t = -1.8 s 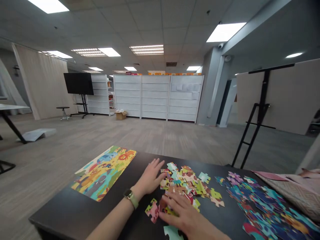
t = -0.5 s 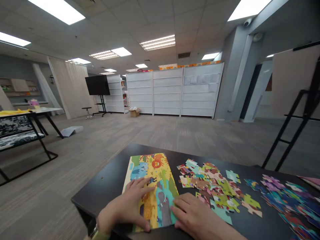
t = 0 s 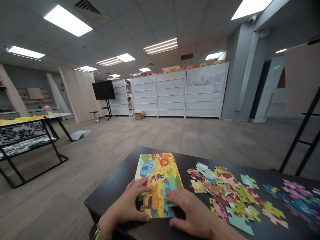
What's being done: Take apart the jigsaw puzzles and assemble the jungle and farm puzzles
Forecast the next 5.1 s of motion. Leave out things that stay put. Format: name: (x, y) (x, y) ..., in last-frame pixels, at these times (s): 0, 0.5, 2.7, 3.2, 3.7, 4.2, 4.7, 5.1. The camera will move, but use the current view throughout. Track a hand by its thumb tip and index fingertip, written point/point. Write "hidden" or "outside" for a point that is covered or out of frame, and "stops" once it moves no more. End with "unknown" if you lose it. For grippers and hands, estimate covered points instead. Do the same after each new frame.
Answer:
yellow jungle animal jigsaw puzzle: (158, 183) (160, 173) hidden (121, 204) (146, 184) (163, 178) (161, 179) (156, 180)
small green and cream puzzle piece: hidden hidden hidden (102, 212) (95, 173) hidden hidden hidden
left hand: (150, 226)/(152, 191) (140, 213)/(143, 185) (115, 203)/(114, 201) (102, 209)/(101, 211) (92, 171)/(95, 167) (150, 186)/(147, 176) (141, 177)/(140, 169) (137, 175)/(137, 169)
right hand: (172, 221)/(167, 202) (177, 200)/(165, 196) unknown

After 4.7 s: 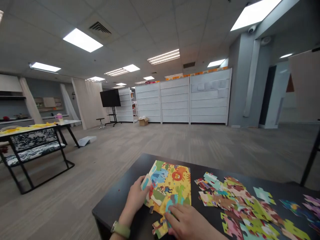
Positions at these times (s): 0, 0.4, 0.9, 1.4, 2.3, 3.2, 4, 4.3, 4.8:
yellow jungle animal jigsaw puzzle: (167, 188) (164, 189) (163, 189) (163, 191) (161, 198) (165, 195) (167, 195) stops
left hand: (148, 185)/(146, 177) (143, 184)/(143, 177) (143, 181)/(142, 176) (172, 221)/(162, 189) (154, 213)/(155, 188) (151, 207)/(150, 197) (152, 199)/(151, 188) (162, 212)/(158, 195) (153, 196)/(153, 187)
right hand: (168, 227)/(166, 218) (176, 197)/(172, 198) (170, 211)/(165, 195) (170, 177)/(176, 169) (171, 179)/(169, 180) (178, 238)/(169, 213) (175, 225)/(170, 214) (174, 223)/(168, 212) (177, 216)/(170, 208)

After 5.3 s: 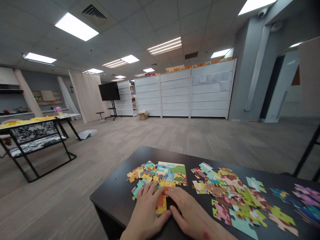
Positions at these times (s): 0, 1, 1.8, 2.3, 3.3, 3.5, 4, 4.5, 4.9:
yellow jungle animal jigsaw puzzle: (159, 181) (155, 181) (150, 181) (151, 182) (153, 180) (153, 178) (149, 176) (146, 181) (148, 182)
dark green and cream puzzle piece: hidden hidden hidden (182, 192) (187, 204) stops
left hand: (168, 212)/(167, 191) (164, 203)/(156, 181) (164, 203)/(153, 176) (165, 205)/(151, 176) (152, 189)/(151, 174) (149, 190)/(152, 177) (159, 197)/(156, 177) (141, 175)/(144, 169) (137, 181)/(139, 175)
right hand: (172, 210)/(164, 196) (170, 174)/(175, 168) (160, 171)/(163, 163) (159, 181)/(162, 172) (162, 165)/(165, 163) (165, 161)/(169, 160) (170, 152)/(172, 155) (171, 150)/(173, 154) (160, 171)/(162, 167)

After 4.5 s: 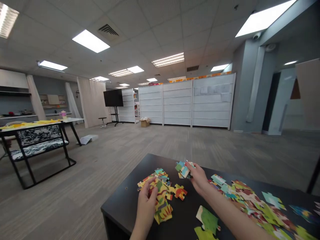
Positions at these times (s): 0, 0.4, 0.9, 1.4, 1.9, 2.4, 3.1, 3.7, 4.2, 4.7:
left hand: (158, 185)/(157, 179) (150, 191)/(151, 185) (149, 191)/(145, 196) (160, 190)/(160, 182) (158, 189)/(155, 186) (157, 196)/(156, 185) outside/(168, 196) (165, 224)/(164, 189) (166, 229)/(162, 185) (166, 197)/(161, 179)
right hand: (185, 160)/(186, 164) (173, 182)/(174, 178) outside/(191, 213) (203, 237)/outside (177, 193)/(171, 186) (171, 208)/(167, 187) (175, 195)/(172, 186) (171, 222)/(166, 198) (159, 178)/(158, 171) (170, 218)/(167, 190)

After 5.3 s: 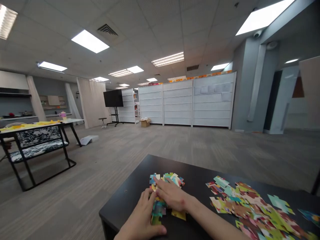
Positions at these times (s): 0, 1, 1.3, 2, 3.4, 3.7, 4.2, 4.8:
pile of pink and green farm puzzle pieces: (249, 209) (249, 209) (249, 209) (249, 209) (249, 209) (249, 209) (249, 209) (251, 222)
left hand: (165, 236)/(162, 193) (166, 221)/(160, 183) (163, 206)/(161, 187) (165, 212)/(160, 184) (164, 178)/(161, 169) (160, 218)/(158, 182) (162, 203)/(159, 184) (242, 213)/(229, 192)
right hand: (157, 190)/(154, 178) (164, 206)/(157, 187) (181, 218)/(170, 193) (165, 200)/(161, 183) (174, 205)/(174, 184) (161, 188)/(163, 173) (191, 227)/(182, 196) outside/(243, 214)

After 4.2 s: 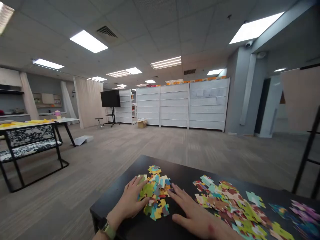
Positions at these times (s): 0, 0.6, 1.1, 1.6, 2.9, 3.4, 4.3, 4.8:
pile of pink and green farm puzzle pieces: (233, 206) (231, 216) (233, 222) (235, 228) (247, 238) outside (225, 223) (228, 231)
left hand: (150, 199)/(150, 181) (220, 206)/(212, 188) (235, 239)/(228, 211) (238, 231)/(228, 201) (231, 214)/(224, 203) (250, 193)/(228, 210) outside/(222, 226) outside/(242, 222)
right hand: (174, 218)/(169, 191) (233, 235)/(221, 207) (230, 192)/(226, 182) outside/(231, 210) (300, 234)/(289, 216) unknown

